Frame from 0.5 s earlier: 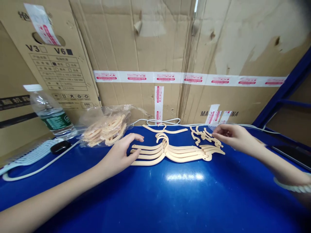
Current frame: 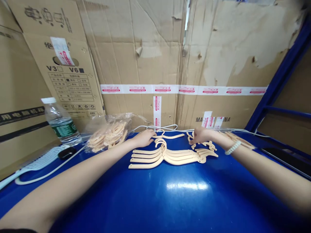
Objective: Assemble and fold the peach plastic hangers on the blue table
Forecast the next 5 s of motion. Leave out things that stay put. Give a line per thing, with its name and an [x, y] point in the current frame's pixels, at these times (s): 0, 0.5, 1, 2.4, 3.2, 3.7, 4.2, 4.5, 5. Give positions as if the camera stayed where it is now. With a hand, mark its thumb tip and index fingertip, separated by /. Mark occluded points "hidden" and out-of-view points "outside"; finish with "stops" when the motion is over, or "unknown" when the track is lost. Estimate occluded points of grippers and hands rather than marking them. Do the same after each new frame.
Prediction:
peach plastic folding hanger: [163, 136] [164, 134] [155, 124] [161, 151] [163, 155] [162, 157] [161, 157] [161, 156] [159, 148]
peach hooked hanger end piece: hidden hidden [205, 132] [205, 146] [201, 152] [201, 151] [203, 148] [205, 147] [209, 139]
left hand: [157, 139]/[157, 136] [159, 135]/[159, 132] [156, 123]/[158, 125] [149, 160]/[153, 155] [150, 162]/[155, 161] [148, 161]/[152, 163] [149, 162]/[153, 163] [150, 162]/[153, 163] [148, 159]/[152, 156]

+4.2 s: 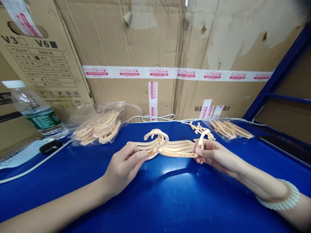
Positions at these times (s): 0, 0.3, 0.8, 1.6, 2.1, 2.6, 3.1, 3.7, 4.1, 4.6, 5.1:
peach plastic folding hanger: [157, 149] [157, 148] [154, 139] [157, 157] [160, 152] [160, 151] stops
peach hooked hanger end piece: [202, 138] [204, 137] [209, 128] [204, 148] [205, 149] [204, 152] [209, 150] stops
pile of peach hanger end pieces: [202, 129] [202, 129] [202, 129] [202, 129] [202, 129] [202, 129] [202, 129] [204, 132] [190, 128] [194, 125] [188, 125]
left hand: [144, 155]/[148, 156] [145, 155]/[148, 156] [143, 151]/[147, 148] [139, 164]/[144, 168] [145, 160]/[145, 165] [144, 159]/[146, 161] [147, 159]/[148, 143] stops
right hand: [193, 150]/[199, 152] [191, 150]/[199, 152] [201, 136]/[199, 137] [202, 145]/[206, 147] [207, 147]/[209, 147] [198, 142]/[195, 140] [184, 164]/[178, 140] [192, 125]/[201, 128] [186, 131]/[186, 129] [191, 123]/[190, 121] [190, 123]/[189, 120]

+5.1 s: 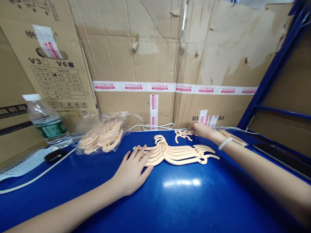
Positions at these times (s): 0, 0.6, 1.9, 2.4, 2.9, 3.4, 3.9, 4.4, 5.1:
peach plastic folding hanger: [164, 158] [164, 158] [168, 153] [165, 146] [167, 146] [177, 142] [182, 147] [182, 149] [182, 152]
peach plastic folding hanger: [164, 155] [164, 155] [167, 148] [164, 142] stops
stack of peach plastic hangers: [164, 148] [164, 148] [166, 143] [164, 137] stops
peach hooked hanger end piece: [207, 157] [207, 157] [216, 161] [204, 146] [205, 144] [210, 148] hidden hidden [214, 150]
peach hooked hanger end piece: [180, 137] [180, 136] [144, 156] [136, 157] [128, 161] [126, 155] [131, 154] stops
left hand: [150, 166]/[152, 152] [151, 165]/[152, 150] [142, 153]/[145, 157] [141, 149]/[137, 156] [148, 157]/[141, 159] [143, 156]/[141, 156] [144, 157]/[140, 160] [146, 161]/[141, 164] [142, 163]/[137, 165]
right hand: [188, 131]/[188, 129] [183, 134]/[176, 135] [171, 161]/[171, 144] [169, 151]/[168, 139] [174, 150]/[175, 150] [182, 148]/[179, 144] [185, 150]/[184, 151] [186, 153]/[184, 152] [187, 154]/[184, 155]

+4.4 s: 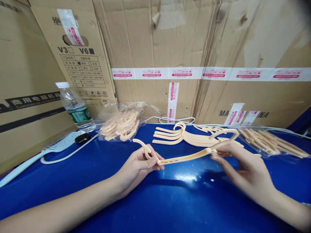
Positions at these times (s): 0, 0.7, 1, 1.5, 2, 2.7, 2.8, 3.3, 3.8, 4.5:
peach plastic folding hanger: [210, 151] [210, 155] [209, 157] [207, 161] [204, 155] [192, 159] [191, 161] [190, 157] stops
peach hooked hanger end piece: hidden [260, 159] [262, 158] [264, 161] [275, 174] [276, 185] [275, 185] [274, 181] [268, 175] [255, 174]
peach hooked hanger end piece: [146, 149] [146, 149] [146, 149] [145, 149] [140, 148] [138, 165] [136, 166] hidden hidden [134, 166]
left hand: [163, 158]/[157, 161] [159, 160]/[153, 161] [158, 160]/[151, 161] [159, 162]/[151, 162] [161, 156]/[150, 158] outside/[204, 219] [186, 232]/[200, 203] [156, 175]/[159, 168] [146, 167]/[142, 171] [172, 220]/[182, 186]
right hand: [215, 156]/[213, 154] [217, 158]/[213, 159] [217, 159]/[212, 160] [217, 164]/[210, 164] [214, 165]/[210, 158] [204, 168]/[200, 167] [205, 170]/[201, 170] [200, 168]/[201, 166] [200, 168]/[200, 166] [254, 176]/[253, 175]

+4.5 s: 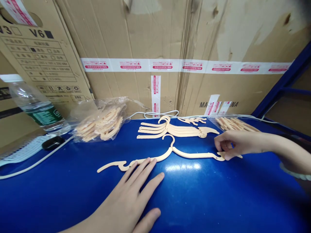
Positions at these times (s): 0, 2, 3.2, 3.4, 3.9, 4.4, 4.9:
peach hooked hanger end piece: [117, 165] [116, 156] stops
peach hooked hanger end piece: hidden hidden hidden hidden [200, 117] [164, 138] [134, 153]
left hand: [154, 209]/[165, 176] [149, 202]/[168, 189] [151, 201]/[169, 188] [151, 193]/[165, 183] [151, 196]/[165, 184] [160, 169]/[159, 158] [147, 157]/[142, 166]

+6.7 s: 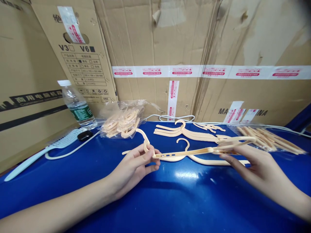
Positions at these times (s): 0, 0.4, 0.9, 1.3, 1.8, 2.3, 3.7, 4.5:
peach plastic folding hanger: [210, 150] [209, 152] [205, 147] [203, 138] [192, 146] [189, 156] [188, 153] [188, 152]
peach hooked hanger end piece: [146, 141] [147, 142] [141, 140] [134, 144] [134, 166] [138, 155] [136, 152] [136, 149]
left hand: [156, 149]/[153, 154] [157, 151]/[154, 159] [157, 150]/[151, 156] [154, 150]/[153, 148] [173, 222]/[191, 211] [172, 216]/[182, 183] [164, 182]/[169, 156] [163, 183]/[170, 154]
right hand: [224, 155]/[218, 154] [224, 157]/[217, 154] [222, 161]/[216, 159] [220, 161]/[215, 160] [213, 164]/[213, 167] [215, 170]/[213, 173] [215, 160]/[213, 158] [217, 160]/[212, 158]

